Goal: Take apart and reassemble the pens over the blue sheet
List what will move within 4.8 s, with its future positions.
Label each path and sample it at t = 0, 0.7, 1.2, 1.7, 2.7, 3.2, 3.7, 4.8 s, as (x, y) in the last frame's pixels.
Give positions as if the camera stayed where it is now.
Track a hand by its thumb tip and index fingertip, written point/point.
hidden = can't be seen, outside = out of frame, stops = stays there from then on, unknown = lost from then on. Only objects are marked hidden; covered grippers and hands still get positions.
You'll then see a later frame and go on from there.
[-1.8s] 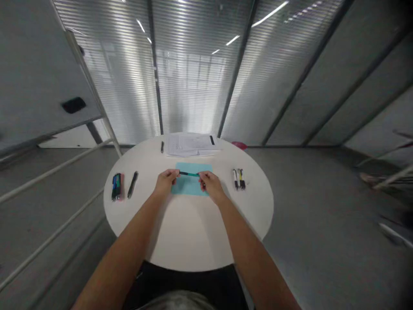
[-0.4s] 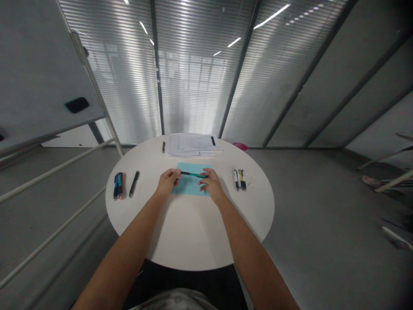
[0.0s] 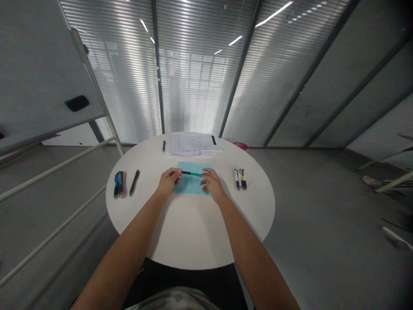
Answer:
teal pen barrel with black grip: (192, 174) (192, 176) (200, 172) (200, 172) (196, 175) (196, 174) (202, 171) (203, 177)
thin ink refill: hidden hidden hidden hidden hidden hidden (185, 167) (191, 174)
left hand: (181, 171)/(180, 174) (180, 170)/(180, 172) (176, 169)/(176, 170) (180, 180)/(181, 178) (183, 174)/(183, 170) (182, 172)/(182, 172) (174, 166)/(173, 167) (185, 172)/(184, 173)
right hand: (203, 175)/(203, 170) (199, 177)/(199, 175) (206, 174)/(207, 173) (206, 174)/(207, 173) (203, 176)/(204, 174) (204, 176)/(204, 174) (210, 173)/(213, 168) (202, 182)/(200, 177)

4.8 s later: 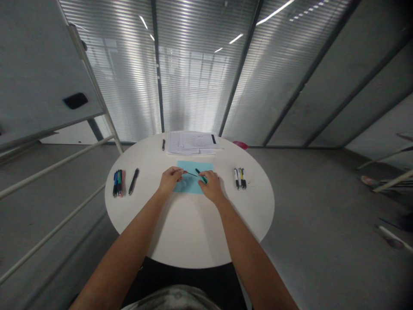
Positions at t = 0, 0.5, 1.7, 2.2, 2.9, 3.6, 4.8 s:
teal pen barrel with black grip: (202, 176) (201, 176) (201, 176) (206, 174) (210, 172) (212, 167) (208, 173)
left hand: (185, 171)/(183, 172) (179, 168)/(178, 169) (177, 174)/(176, 175) (175, 176)/(176, 174) (175, 178)/(177, 176) (175, 178)/(177, 177) (172, 177)/(173, 176)
right hand: (201, 181)/(199, 176) (199, 178)/(198, 179) (205, 181)/(206, 179) (208, 171)/(209, 173) (213, 168)/(213, 169) (213, 169)/(211, 167) (215, 179)/(214, 178)

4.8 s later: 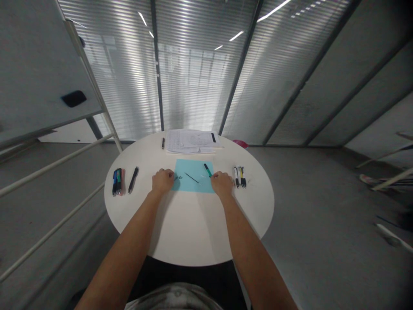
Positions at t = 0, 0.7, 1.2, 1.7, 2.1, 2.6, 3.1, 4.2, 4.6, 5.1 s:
teal pen barrel with black grip: (208, 171) (210, 172) (212, 166) (203, 175) (202, 172) (198, 171) (191, 173) stops
left hand: (171, 175)/(173, 174) (169, 175)/(172, 174) (171, 176)/(174, 175) (172, 177)/(174, 176) (178, 170)/(182, 169) (188, 171)/(189, 173) (183, 166)/(183, 168) stops
right hand: (215, 177)/(214, 177) (211, 176)/(212, 172) (219, 174)/(216, 168) (207, 177)/(207, 177) (202, 173)/(201, 171) (195, 173)/(195, 169) (194, 177)/(190, 168) (193, 178)/(191, 174) (193, 177)/(190, 176) (192, 177)/(190, 178)

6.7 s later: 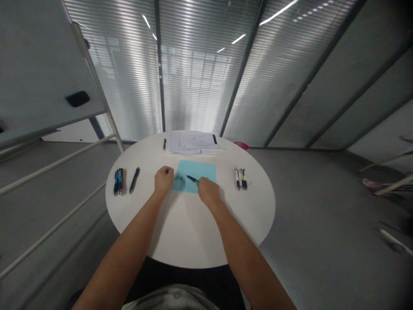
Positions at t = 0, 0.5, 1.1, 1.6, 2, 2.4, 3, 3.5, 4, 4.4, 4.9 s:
teal pen barrel with black grip: (196, 181) (204, 171) (193, 176) (194, 176) (194, 177) (193, 177) (194, 177) (193, 177) (192, 179) (192, 179) (194, 176)
thin ink refill: (192, 179) (201, 166) (186, 170) (176, 165) (176, 165) (174, 165) (175, 166) (180, 166) (182, 167) hidden hidden
left hand: (172, 170)/(173, 171) (175, 170)/(178, 168) (190, 174)/(188, 178) (180, 165)/(180, 168) (180, 166)/(180, 169) (180, 166)/(179, 169) (180, 165)/(179, 168) (186, 170)/(186, 171) (186, 171)/(187, 167) (184, 169)/(187, 168) (180, 169)/(183, 167)
right hand: (198, 183)/(200, 183) (202, 174)/(203, 174) (193, 179)/(192, 177) (195, 177)/(192, 175) (194, 178)/(190, 174) (193, 179)/(189, 174) (194, 178)/(190, 173) (193, 178)/(189, 176) (192, 177)/(188, 182) (191, 177)/(188, 182) (195, 175)/(191, 180)

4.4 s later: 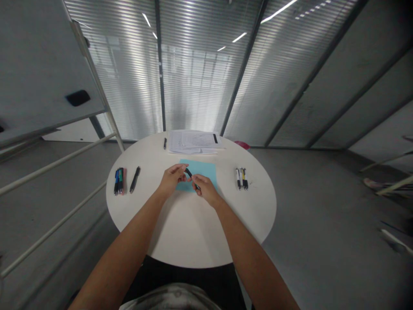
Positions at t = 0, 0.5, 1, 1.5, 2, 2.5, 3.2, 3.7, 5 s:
teal pen barrel with black grip: (192, 178) (195, 175) (200, 172) (199, 172) (197, 173) (195, 175) (195, 176) stops
left hand: (185, 168)/(188, 166) (181, 167)/(184, 166) (177, 176)/(175, 172) (176, 176)/(176, 177) (177, 172)/(178, 173) (181, 167)/(183, 166) (178, 166)/(178, 166) (182, 167)/(182, 169) (185, 168)/(183, 171)
right hand: (192, 176)/(189, 181) (195, 174)/(192, 179) (200, 171)/(197, 175) (198, 173)/(197, 177) (197, 175)/(195, 179) (196, 176)/(193, 180) (195, 178)/(193, 181) (193, 179)/(193, 183) (193, 180)/(192, 179)

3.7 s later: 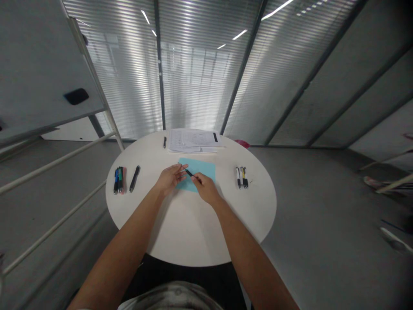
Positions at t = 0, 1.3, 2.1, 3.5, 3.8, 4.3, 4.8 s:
left hand: (182, 165)/(182, 167) (184, 166)/(183, 169) (185, 167)/(186, 169) (185, 168)/(183, 168) (185, 168)/(184, 169) (180, 170)/(179, 167) (181, 178)/(181, 176)

